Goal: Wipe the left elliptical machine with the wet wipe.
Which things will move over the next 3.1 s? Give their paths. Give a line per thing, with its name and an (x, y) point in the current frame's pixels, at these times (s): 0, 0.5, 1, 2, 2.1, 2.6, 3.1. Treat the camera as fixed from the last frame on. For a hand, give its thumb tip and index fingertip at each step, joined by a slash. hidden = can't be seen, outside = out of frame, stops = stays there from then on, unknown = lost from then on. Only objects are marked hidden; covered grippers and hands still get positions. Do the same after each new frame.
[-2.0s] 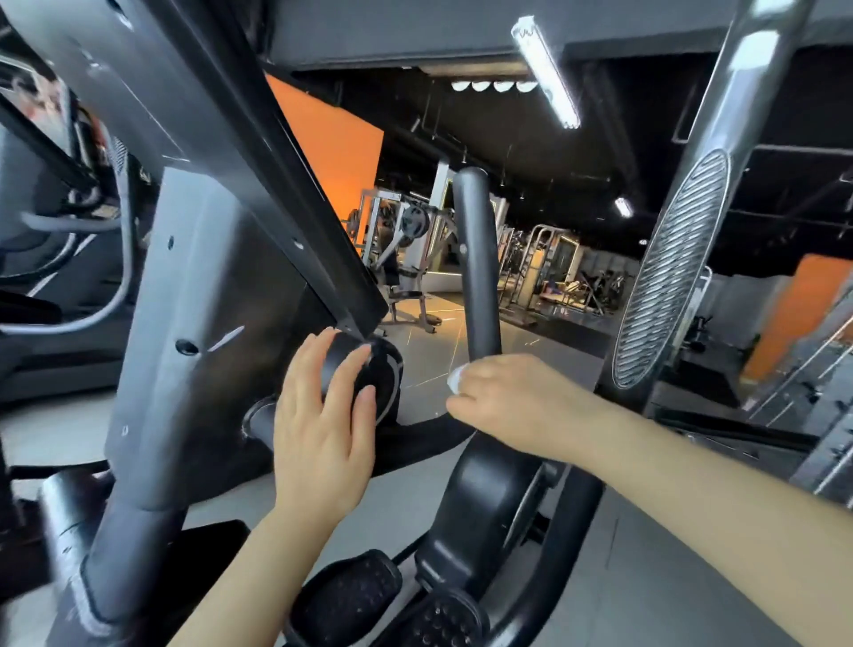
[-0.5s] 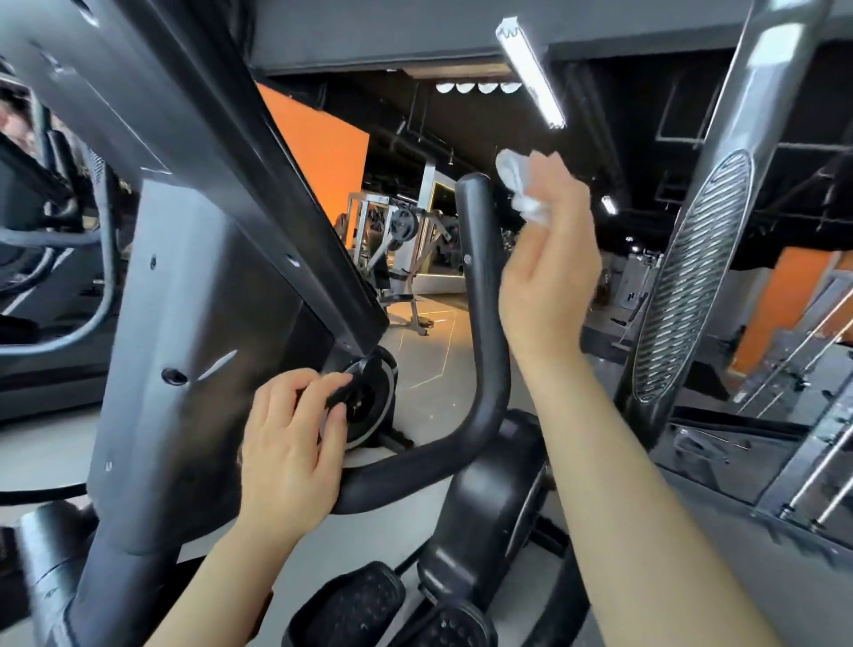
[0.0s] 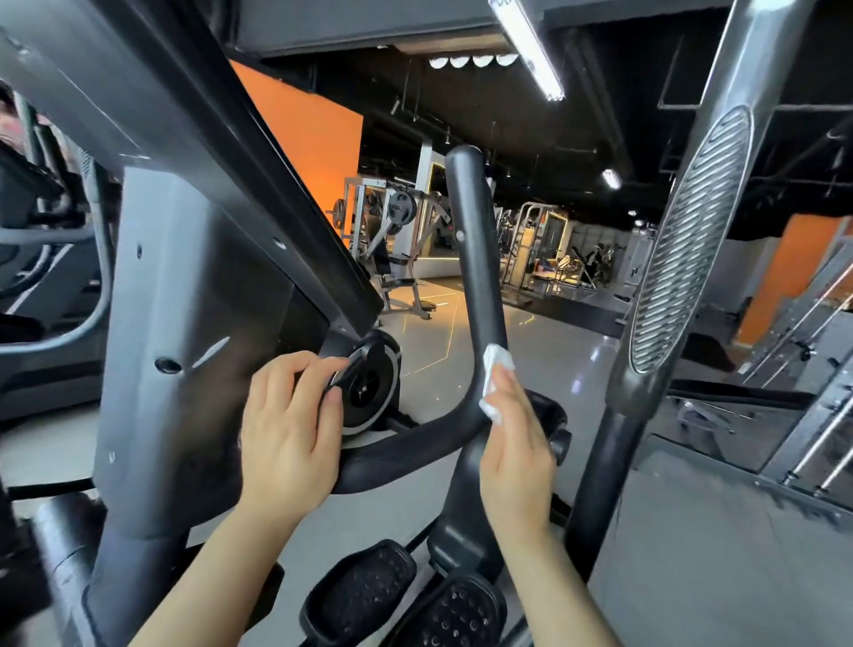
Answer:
white wet wipe: (494, 378) (487, 339) (348, 470) (406, 438) (335, 449) (438, 532) (737, 521)
left hand: (324, 384)/(333, 363) (326, 386)/(335, 362) (283, 405)/(302, 375) (182, 544)/(203, 507) (177, 550)/(201, 509) (236, 546)/(250, 511) (686, 566)/(695, 548)
right hand: (494, 411)/(484, 385) (490, 372)/(478, 351) (372, 487)/(346, 461) (430, 451)/(408, 438) (364, 466)/(343, 447) (458, 526)/(441, 505) (768, 528)/(760, 504)

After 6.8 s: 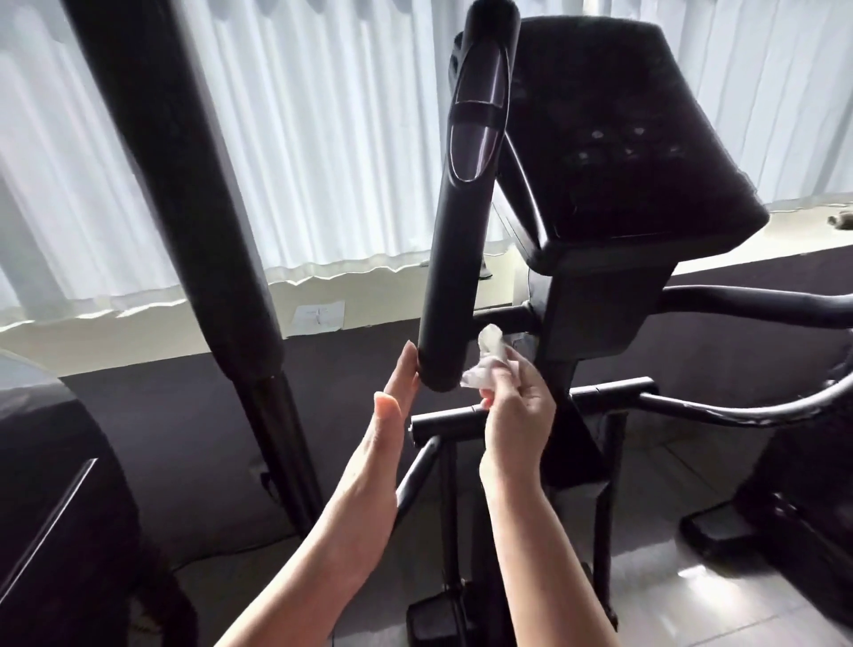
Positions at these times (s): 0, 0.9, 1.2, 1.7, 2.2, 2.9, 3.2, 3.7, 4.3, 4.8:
white wet wipe: (489, 362) (437, 206) (443, 314) (463, 388) (470, 311) (492, 353) (423, 379) (416, 392) (362, 557) (320, 546)
left hand: (400, 406)/(426, 338) (302, 418)/(283, 346) (350, 468)/(353, 408) (408, 418)/(392, 345) (437, 378)/(433, 345) (412, 454)/(403, 402) (310, 525)/(327, 491) (296, 536)/(305, 511) (247, 511)/(251, 491) (333, 485)/(340, 481)
right hand: (490, 357)/(478, 349) (470, 240)/(441, 219) (462, 351)/(435, 325) (477, 407)/(449, 386) (480, 320)/(462, 318) (506, 348)/(499, 326) (417, 396)/(419, 379) (428, 408)/(416, 386) (378, 564)/(360, 536) (327, 538)/(309, 553)

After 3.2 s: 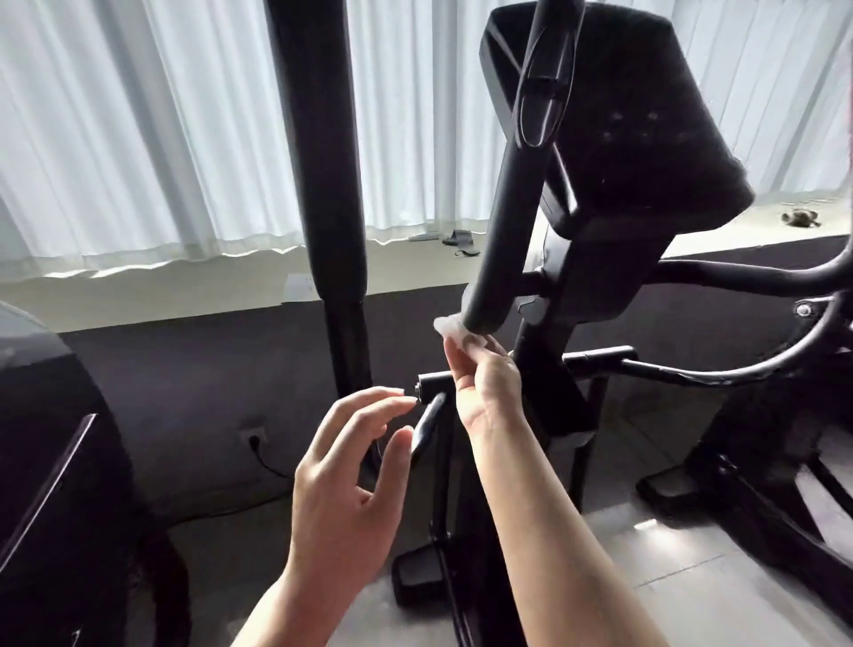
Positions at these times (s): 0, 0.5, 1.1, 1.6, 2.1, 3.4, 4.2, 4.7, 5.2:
white wet wipe: (456, 330) (478, 326) (415, 471) (366, 469) (357, 464) (369, 448) (447, 395) (478, 311) (594, 317)
left hand: (402, 425)/(412, 401) (375, 443)/(382, 423) (310, 434)/(315, 417) (360, 428)/(368, 423) (392, 426)/(397, 426) (402, 383)/(418, 392) (454, 352)/(463, 359) (506, 299)/(502, 293) (558, 304)/(560, 304)
right hand: (451, 344)/(451, 329) (490, 338)/(477, 322) (428, 476)/(412, 454) (371, 464)/(358, 475) (363, 462)/(362, 454) (369, 458)/(361, 445) (442, 395)/(452, 396) (477, 317)/(479, 304) (590, 318)/(597, 318)

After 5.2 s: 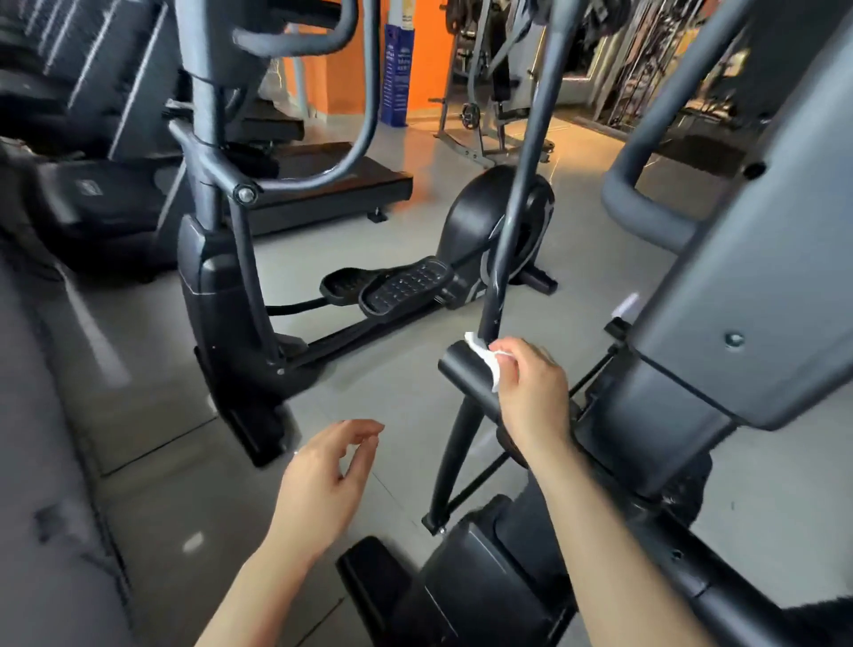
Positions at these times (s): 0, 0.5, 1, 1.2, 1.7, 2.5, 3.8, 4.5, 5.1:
white wet wipe: (485, 358) (462, 342) (498, 270) (501, 273) (504, 262) (518, 201) (511, 194) (497, 283) (543, 113)
left hand: (372, 439)/(388, 431) (415, 372)/(430, 367) (406, 278)/(411, 277) (385, 261)/(388, 254) (414, 259)/(412, 257) (498, 176)/(513, 158) (487, 170)/(510, 160) (489, 179)/(513, 171) (487, 115)/(503, 105)
right hand: (507, 359)/(492, 352) (469, 375)/(456, 341) (497, 277)/(493, 278) (495, 285)/(500, 274) (494, 281)/(514, 255) (512, 206)/(514, 204) (515, 196)/(515, 197) (494, 285)/(494, 282) (537, 119)/(535, 124)

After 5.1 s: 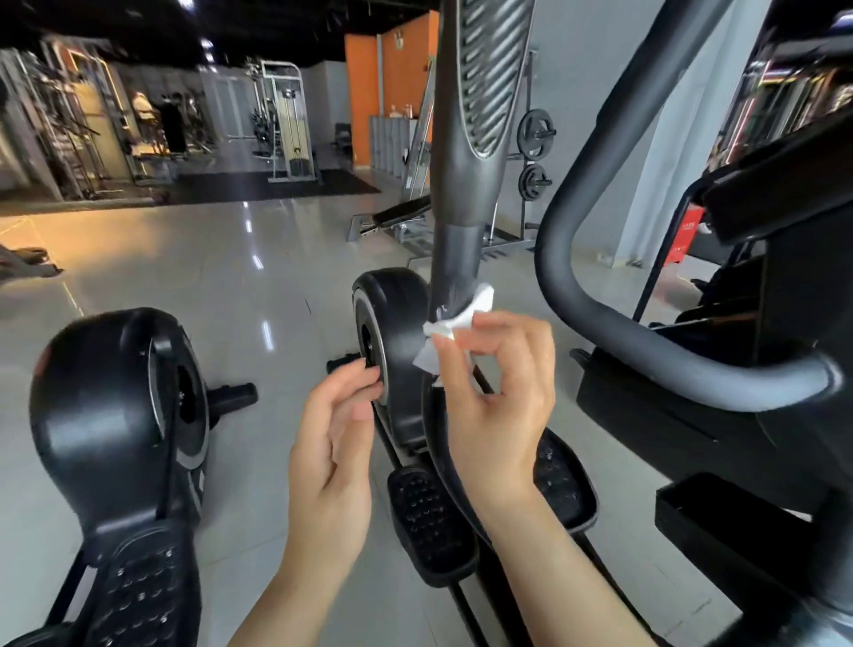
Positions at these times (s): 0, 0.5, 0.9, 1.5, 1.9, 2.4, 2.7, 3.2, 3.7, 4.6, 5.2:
white wet wipe: (450, 330) (428, 323) (424, 230) (420, 338) (451, 278) (456, 323) (449, 388) (620, 630) (650, 646) (553, 593) (478, 588)
left hand: (365, 402)/(373, 362) (338, 377)/(353, 343) (360, 384)/(374, 356) (375, 411)/(389, 382) (384, 390)/(396, 366) (369, 395)/(381, 371) (384, 440)/(396, 414) (474, 540)/(438, 476) (500, 550)/(470, 482) (454, 563)/(456, 538) (473, 612)/(454, 554)
right hand: (448, 342)/(454, 352) (439, 348)/(430, 341) (442, 264)/(436, 263) (430, 359)/(424, 365) (482, 298)/(458, 292) (455, 316)/(462, 313) (450, 384)/(450, 386) (611, 618)/(613, 622) (639, 625)/(650, 637) (550, 584)/(552, 579) (511, 553)/(515, 545)

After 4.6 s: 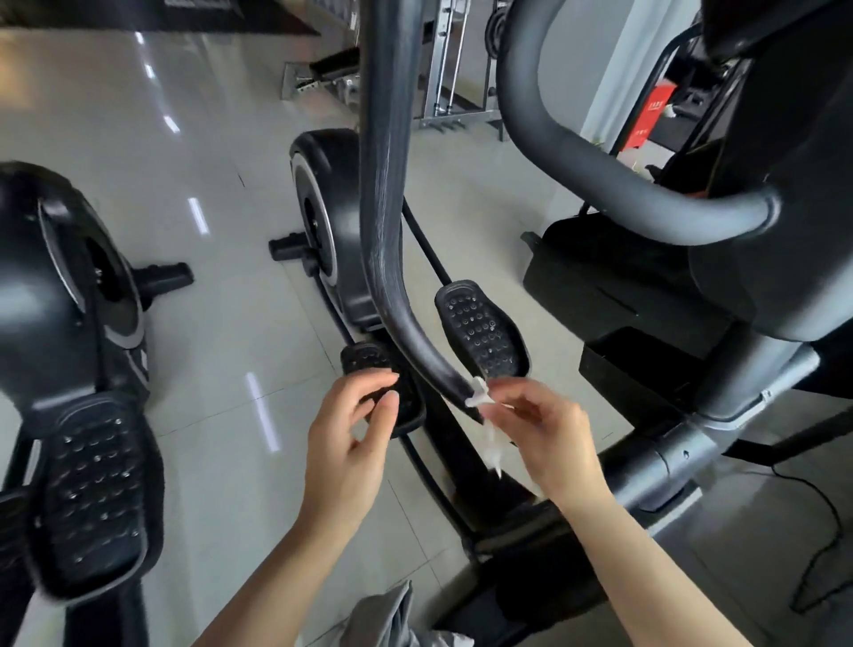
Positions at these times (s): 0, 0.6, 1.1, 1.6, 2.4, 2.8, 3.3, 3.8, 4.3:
white wet wipe: (486, 416) (417, 403) (362, 396) (337, 399) (305, 337) (289, 254) (312, 113) (459, 46) (428, 194)
left hand: (396, 390)/(399, 371) (412, 421)/(395, 376) (365, 385)/(324, 327) (316, 350)/(334, 354) (289, 331)/(287, 283) (279, 200)/(266, 210) (257, 51)/(320, 46) outside (371, 131)/(385, 112)
right hand: (484, 410)/(487, 405) (450, 374)/(454, 364) (386, 379)/(380, 387) (358, 374)/(361, 390) (383, 281)/(373, 297) (358, 237)/(390, 262) (388, 148)/(408, 160) (467, 137)/(453, 126) (472, 176)/(471, 129)

